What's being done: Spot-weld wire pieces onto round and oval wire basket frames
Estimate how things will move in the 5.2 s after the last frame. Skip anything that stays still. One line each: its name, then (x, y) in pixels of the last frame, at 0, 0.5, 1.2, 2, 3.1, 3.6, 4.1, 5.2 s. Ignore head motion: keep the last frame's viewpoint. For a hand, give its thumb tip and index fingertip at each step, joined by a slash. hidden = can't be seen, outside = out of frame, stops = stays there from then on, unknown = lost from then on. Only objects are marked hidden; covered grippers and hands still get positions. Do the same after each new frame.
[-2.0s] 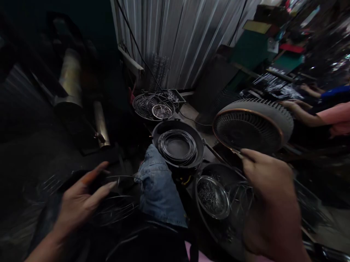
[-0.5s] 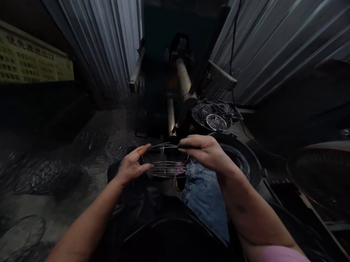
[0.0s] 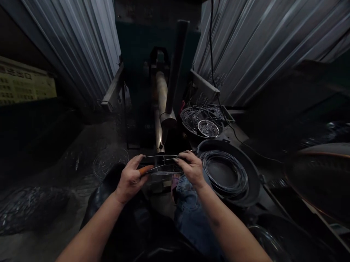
oval wire basket frame: (161, 164) (161, 156) (161, 153) (161, 152) (161, 159) (159, 152) (164, 156) (163, 152)
left hand: (148, 172)/(152, 165) (150, 163)/(152, 157) (149, 158)/(151, 151) (155, 170)/(154, 160) (164, 172)/(161, 160) (161, 163)/(161, 156) (162, 164)/(160, 156) (160, 157)/(156, 149)
right hand: (175, 158)/(176, 160) (175, 151)/(177, 153) (174, 146)/(176, 148) (183, 150)/(182, 148) (169, 165)/(167, 167) (170, 156)/(166, 157) (177, 170)/(177, 167) (179, 165)/(179, 160)

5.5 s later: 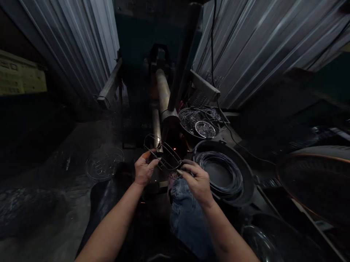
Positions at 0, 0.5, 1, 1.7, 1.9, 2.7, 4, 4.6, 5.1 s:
oval wire basket frame: (164, 153) (159, 154) (158, 152) (158, 152) (158, 151) (159, 154) (165, 159) (160, 155) (156, 152)
left hand: (158, 158)/(154, 150) (154, 155)/(150, 149) (154, 152)/(150, 147) (157, 159)/(151, 150) (156, 160)/(151, 150) (160, 163)/(155, 156) (165, 175)/(168, 164) (162, 168)/(162, 157) (160, 165)/(156, 155)
right hand: (180, 170)/(179, 168) (172, 162)/(168, 163) (170, 152)/(166, 154) (178, 165)/(175, 164) (177, 165)/(174, 165) (173, 163)/(170, 164) (182, 172)/(181, 171) (171, 163)/(170, 163) (166, 157)/(164, 159)

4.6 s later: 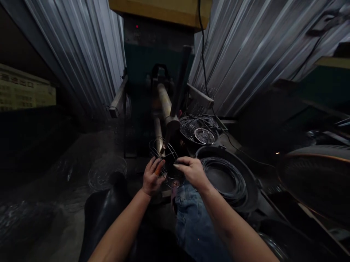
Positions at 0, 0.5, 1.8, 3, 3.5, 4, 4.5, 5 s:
left hand: (165, 172)/(165, 161) (164, 169)/(160, 159) (166, 166)/(154, 152) (168, 165)/(157, 151) (166, 165)/(156, 152) stops
right hand: (175, 164)/(174, 165) (170, 159)/(168, 161) (170, 166)/(168, 165) (173, 165)/(171, 163) (173, 164)/(170, 165) (173, 159)/(170, 162) (172, 156)/(169, 159) (179, 170)/(177, 168)

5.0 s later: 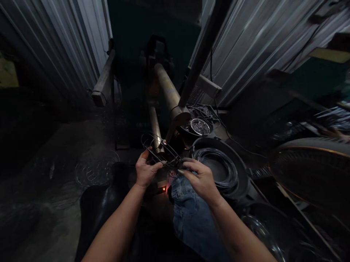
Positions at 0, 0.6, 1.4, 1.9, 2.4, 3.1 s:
left hand: (164, 161)/(152, 147) (159, 155)/(150, 145) (158, 154)/(149, 144) (159, 156)/(152, 149) (152, 152)/(149, 153) (152, 153)/(150, 155)
right hand: (182, 169)/(180, 168) (172, 155)/(169, 153) (173, 153)/(170, 154) (177, 154)/(175, 149) stops

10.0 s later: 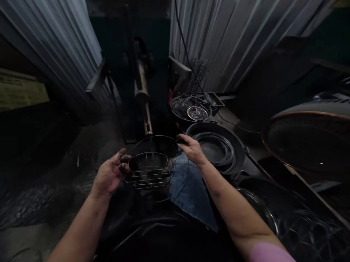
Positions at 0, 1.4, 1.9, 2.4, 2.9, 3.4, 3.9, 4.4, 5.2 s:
wire basket frame with crossbars: (149, 171) (131, 160) (143, 157) (145, 141) (146, 139) (144, 135) (145, 136) (144, 136) (145, 134)
round wire ring: (156, 166) (132, 152) (143, 149) (145, 135) (145, 134) (144, 131) (144, 131) (143, 130) (143, 128)
left hand: (124, 156)/(126, 151) (123, 173)/(120, 168) (132, 158)/(131, 145) (135, 144)/(137, 137) (136, 142)/(139, 138) (136, 139)/(139, 135) (137, 141)/(139, 137) (136, 140)/(139, 136) (138, 137)/(139, 135)
right hand: (178, 144)/(175, 137) (153, 169)/(145, 171) (156, 148)/(156, 149) (159, 133)/(158, 134) (158, 133)/(158, 134) (155, 127)/(157, 129) (154, 128)/(158, 130) (153, 127)/(156, 129) (154, 124)/(158, 127)

